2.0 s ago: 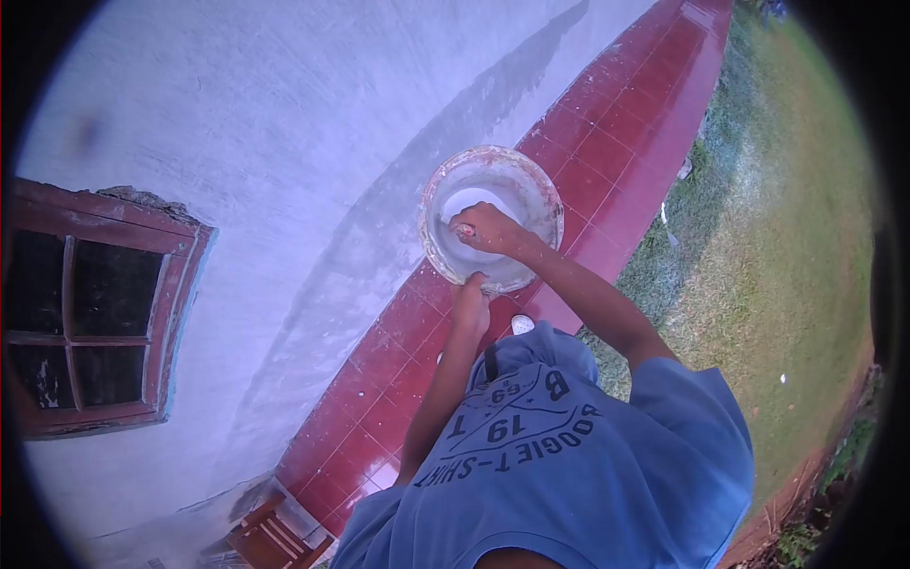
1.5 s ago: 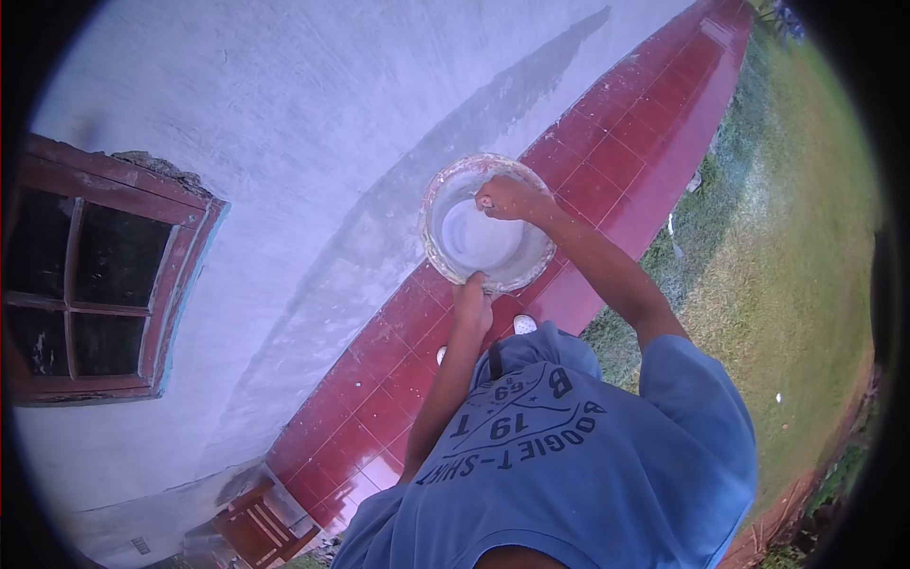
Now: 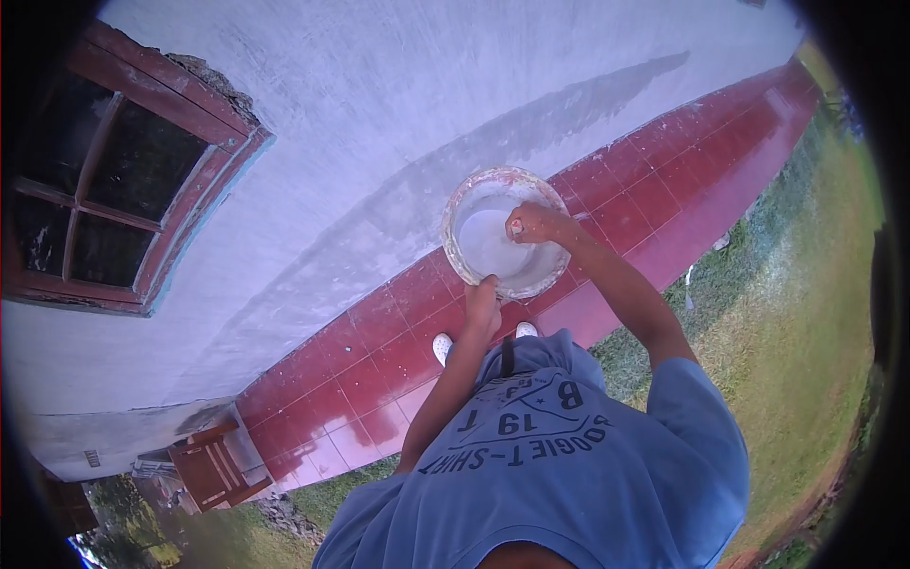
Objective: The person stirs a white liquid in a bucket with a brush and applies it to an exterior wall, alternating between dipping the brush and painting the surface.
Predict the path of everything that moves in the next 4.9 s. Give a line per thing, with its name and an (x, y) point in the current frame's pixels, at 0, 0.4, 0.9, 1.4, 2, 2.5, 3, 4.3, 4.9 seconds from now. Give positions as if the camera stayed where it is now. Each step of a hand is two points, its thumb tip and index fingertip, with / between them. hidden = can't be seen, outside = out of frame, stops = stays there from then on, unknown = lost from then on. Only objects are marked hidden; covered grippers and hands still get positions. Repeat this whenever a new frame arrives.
paint-stained white bucket: (506, 233) (511, 230) (504, 229) (492, 236) (489, 227) (491, 220) (486, 227) (501, 256) (490, 286)
paintbrush with red-tipped handle: (515, 228) (484, 237) (500, 209) (504, 250) (489, 257) (475, 215) (491, 214) (507, 227) (496, 291)
left hand: (498, 280)/(485, 257) (503, 278)/(484, 253) (497, 273)/(484, 253) (489, 284)/(478, 262) (487, 278)/(476, 255) (488, 269)/(481, 248) (481, 272)/(473, 251) (488, 303)/(479, 278) (484, 329)/(470, 305)
right hand: (517, 239)/(512, 236) (488, 243)/(478, 238) (504, 216)/(499, 211) (505, 264)/(496, 261) (491, 264)/(482, 263) (478, 220)/(467, 217) (496, 219)/(488, 219) (501, 229)/(499, 225) (490, 292)/(486, 292)

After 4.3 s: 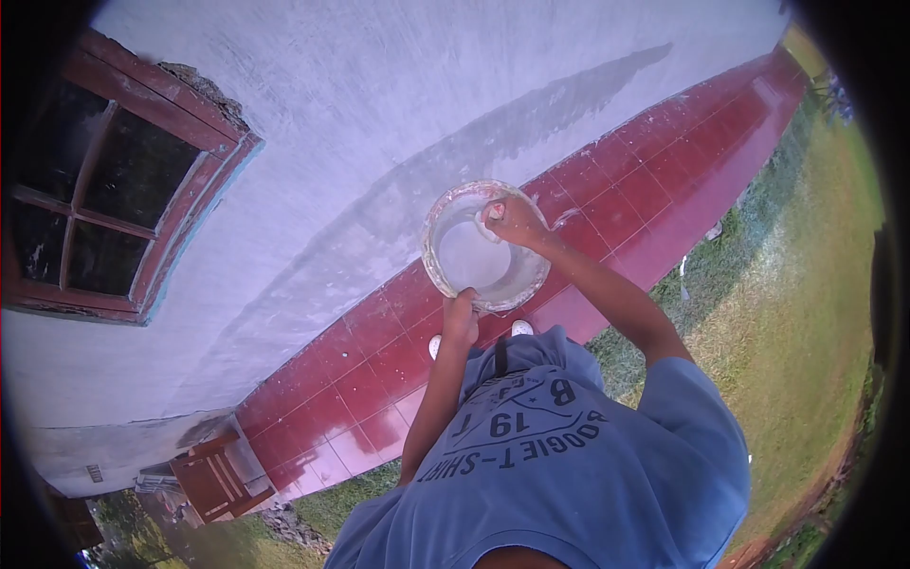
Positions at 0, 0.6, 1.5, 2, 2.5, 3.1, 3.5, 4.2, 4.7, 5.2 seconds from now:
paint-stained white bucket: (486, 246) (479, 278) (491, 273) (503, 269) (505, 265) (481, 268) (482, 282) (488, 284) stops
paintbrush with red-tipped handle: (492, 218) (484, 282) (497, 293) (504, 294) (515, 272) (511, 239) (510, 222) (490, 195) (492, 196) (490, 214)
left hand: (476, 293)/(466, 270) (474, 320)/(459, 298) (471, 315)/(477, 308) (481, 307)/(485, 298) (483, 295)/(488, 291) (458, 274)/(460, 270) (468, 287)/(465, 285) (471, 287)/(467, 288) (472, 290)/(469, 291) (469, 294)/(467, 295)
right hand: (486, 220)/(483, 217) (478, 283)/(475, 284) (502, 287)/(498, 288) (510, 289)/(506, 288) (516, 278)/(513, 277) (519, 242)/(518, 240) (516, 226)/(515, 223) (491, 199)/(491, 197) (492, 197)/(491, 195) (491, 216)/(490, 215)

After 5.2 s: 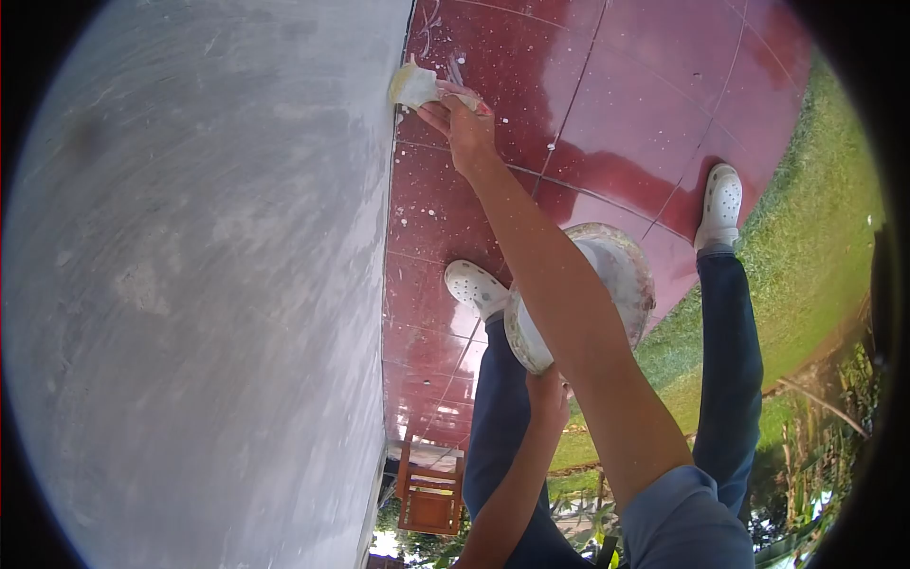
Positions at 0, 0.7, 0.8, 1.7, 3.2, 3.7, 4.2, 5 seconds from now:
paint-stained white bucket: (580, 300) (578, 304) (578, 305) (571, 306) (574, 286) (572, 280) (579, 299) (567, 322)
paintbrush with red-tipped handle: (429, 90) (422, 124) (397, 113) outside hidden outside (426, 28) (456, 14)
right hand: (440, 92)/(432, 89) (429, 121)/(424, 116) (400, 110)/(394, 105) outside unknown

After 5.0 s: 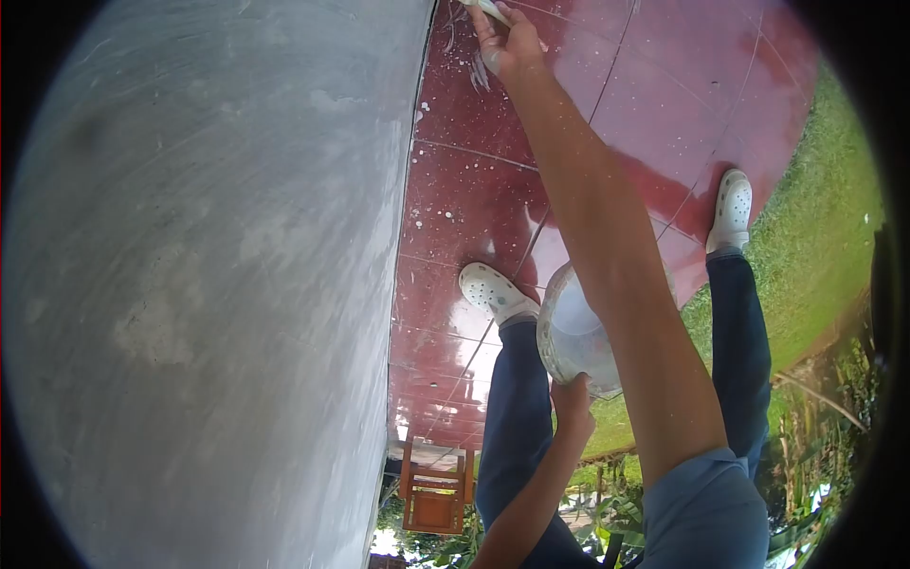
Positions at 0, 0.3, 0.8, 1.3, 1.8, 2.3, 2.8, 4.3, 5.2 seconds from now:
paint-stained white bucket: (590, 327) (607, 316) (594, 325) (616, 308) (619, 309) (608, 312) (639, 334) hidden hidden
paintbrush with red-tipped handle: (488, 9) (423, 223) (416, 207) (406, 184) (385, 90) (399, 386) (828, 147) hidden hidden
left hand: (587, 376)/(576, 358) (588, 379)/(577, 359) (590, 377)/(579, 359) (589, 371)/(582, 355) (592, 366)/(588, 354) (580, 400)/(586, 384) (629, 407)/(605, 378) unknown
right hand: (503, 5)/(494, 6) (441, 213)/(434, 218) outside (410, 162)/(414, 169) (439, 95)/(406, 78) (379, 429)/(243, 402) (841, 161)/(823, 133) unknown

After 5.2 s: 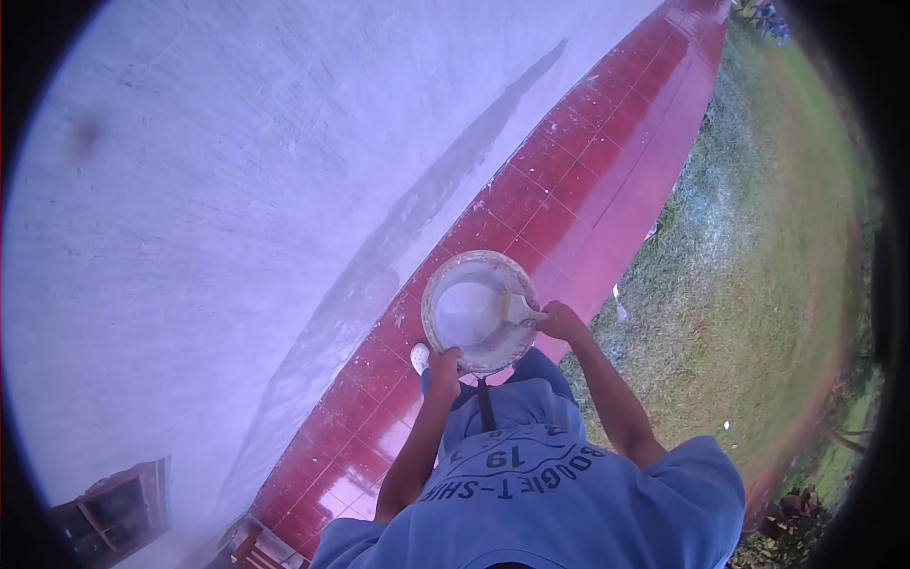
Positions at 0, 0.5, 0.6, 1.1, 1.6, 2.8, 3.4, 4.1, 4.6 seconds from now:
paint-stained white bucket: (479, 313) (525, 288) (526, 287) (540, 277) (557, 283) stops
paintbrush with red-tipped handle: (525, 310) (555, 287) (556, 283) (567, 281) (580, 290) (581, 293) (580, 293) (578, 288) (584, 286)
left hand: (458, 352)/(453, 341) (509, 330)/(503, 317) (513, 332)/(508, 322) (494, 385)/(484, 377) (478, 413)/(477, 425) (505, 421)/(506, 412) (503, 420)/(509, 403) (499, 395)/(505, 388) (495, 376)/(489, 374)
right hand: (533, 325)/(546, 314) (562, 319)/(553, 307) (565, 317)/(556, 309) (573, 312)/(564, 302) (580, 321)/(578, 309) (581, 326)/(579, 313) (580, 327)/(578, 313) (580, 324)/(576, 313) (586, 318)/(583, 306)

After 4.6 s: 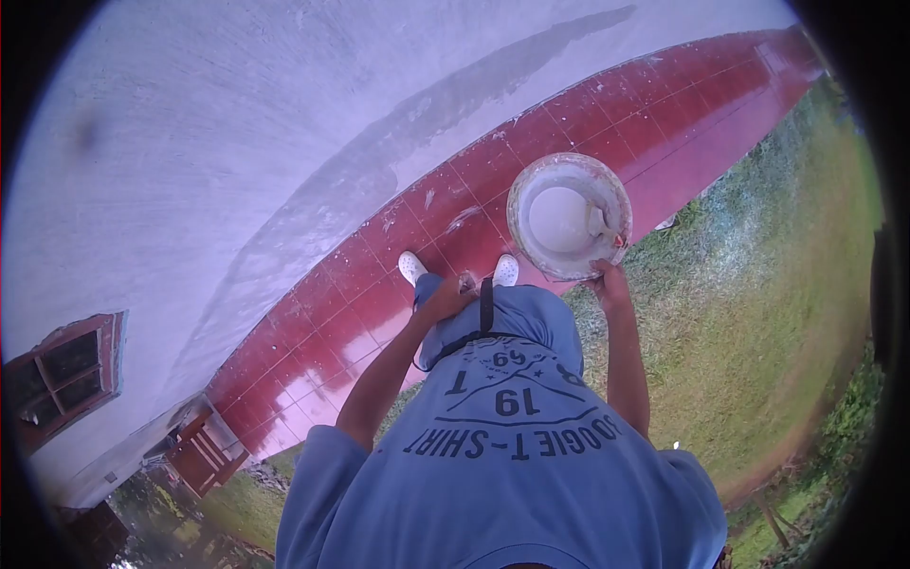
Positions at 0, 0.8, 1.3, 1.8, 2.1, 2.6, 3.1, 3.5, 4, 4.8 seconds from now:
paint-stained white bucket: (569, 216) (560, 220) (559, 226) (552, 229) (548, 231) (556, 231) (553, 231) (563, 236) (559, 227) (545, 208)
paintbrush with red-tipped handle: (603, 228) (593, 222) (598, 224) (583, 235) (570, 235) (557, 213) (549, 218) (535, 211) (549, 206) (528, 220)
left hand: (479, 293)/(472, 290) (494, 298)/(497, 281) (500, 257)/(493, 242) (517, 255)/(507, 242) (516, 257)/(502, 240) (521, 257)/(501, 219) (518, 265)/(504, 233) (523, 271)/(515, 245) (516, 262)/(505, 223) (508, 254)/(491, 217)
right hand: (595, 262)/(595, 250) (598, 271)/(594, 255) (603, 274)/(596, 256) (603, 234)/(623, 205) (584, 249)/(589, 232) (551, 217)/(557, 206) (556, 209)/(550, 210) (535, 201)/(530, 207) (559, 195)/(547, 193) (544, 205)/(530, 206)

